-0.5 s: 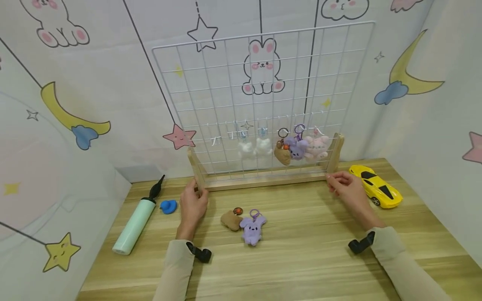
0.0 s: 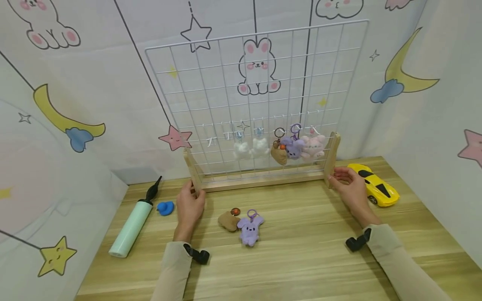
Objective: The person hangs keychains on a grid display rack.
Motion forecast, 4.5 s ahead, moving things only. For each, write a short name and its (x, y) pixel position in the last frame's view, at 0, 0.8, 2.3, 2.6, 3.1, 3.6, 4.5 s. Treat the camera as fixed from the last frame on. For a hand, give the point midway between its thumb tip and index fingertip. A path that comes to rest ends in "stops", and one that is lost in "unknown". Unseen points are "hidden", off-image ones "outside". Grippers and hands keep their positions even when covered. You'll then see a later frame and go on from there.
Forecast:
purple plush bunny keychain: (250, 230) (250, 230) (248, 228) (248, 226) (248, 223) (250, 205) (233, 167)
left hand: (197, 184) (246, 205) (245, 208) (244, 206) (241, 205) (238, 186) (219, 155)

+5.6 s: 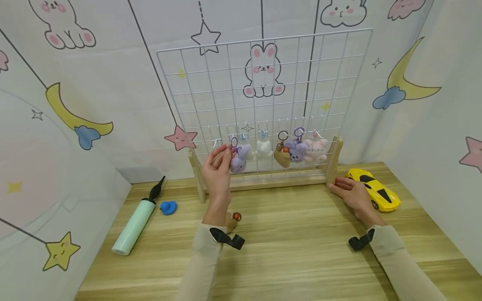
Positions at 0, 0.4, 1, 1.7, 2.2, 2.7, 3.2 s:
brown plush keychain with orange bead: (231, 222) (231, 222) (231, 222) (228, 218) (226, 212) (227, 183) (225, 168)
left hand: (224, 148) (217, 162) (234, 205) (230, 212) (227, 196) (224, 172) (219, 156)

